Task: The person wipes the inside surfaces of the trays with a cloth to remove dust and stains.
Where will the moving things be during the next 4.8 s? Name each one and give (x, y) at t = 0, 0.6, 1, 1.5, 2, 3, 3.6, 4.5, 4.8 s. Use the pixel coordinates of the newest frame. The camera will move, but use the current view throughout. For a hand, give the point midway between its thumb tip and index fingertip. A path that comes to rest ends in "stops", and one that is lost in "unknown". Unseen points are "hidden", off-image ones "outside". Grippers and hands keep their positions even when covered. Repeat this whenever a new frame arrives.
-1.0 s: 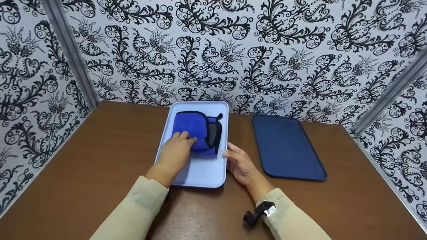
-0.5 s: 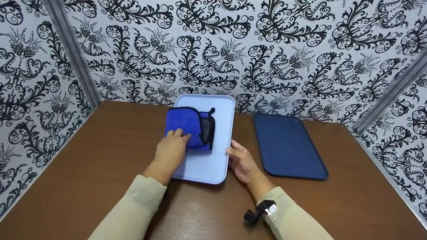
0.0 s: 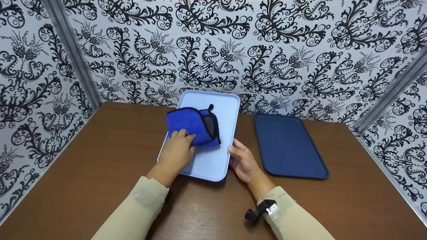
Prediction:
light blue tray: (202, 135) (201, 135) (202, 134) (205, 133) (206, 131) (211, 130) stops
blue cloth with black trim: (193, 127) (203, 131) (208, 135) (211, 139) (206, 136) (196, 135) (207, 140) (211, 148) (205, 147)
left hand: (196, 143) (209, 148) (215, 152) (210, 152) (200, 148) (198, 151) (207, 156) (212, 165) (204, 161)
right hand: (228, 144) (229, 144) (230, 143) (232, 141) (232, 141) (235, 140) stops

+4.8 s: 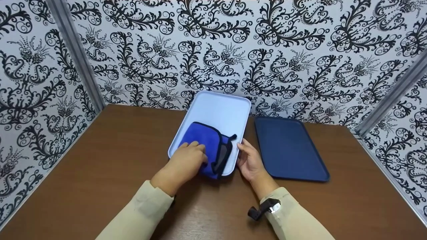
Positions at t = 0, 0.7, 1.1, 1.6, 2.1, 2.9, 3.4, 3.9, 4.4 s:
light blue tray: (211, 132) (216, 130) (216, 131) (219, 133) (221, 140) (218, 142) (216, 145) stops
blue cloth with black trim: (206, 149) (193, 143) (186, 141) (177, 137) (178, 130) (177, 132) (174, 131) (171, 123) (162, 140)
left hand: (205, 163) (192, 157) (186, 152) (180, 144) (172, 125) (171, 125) (168, 125) (166, 116) (156, 132)
right hand: (237, 142) (242, 140) (243, 140) (249, 139) (250, 142) (245, 145) (247, 154) (247, 150) (247, 150)

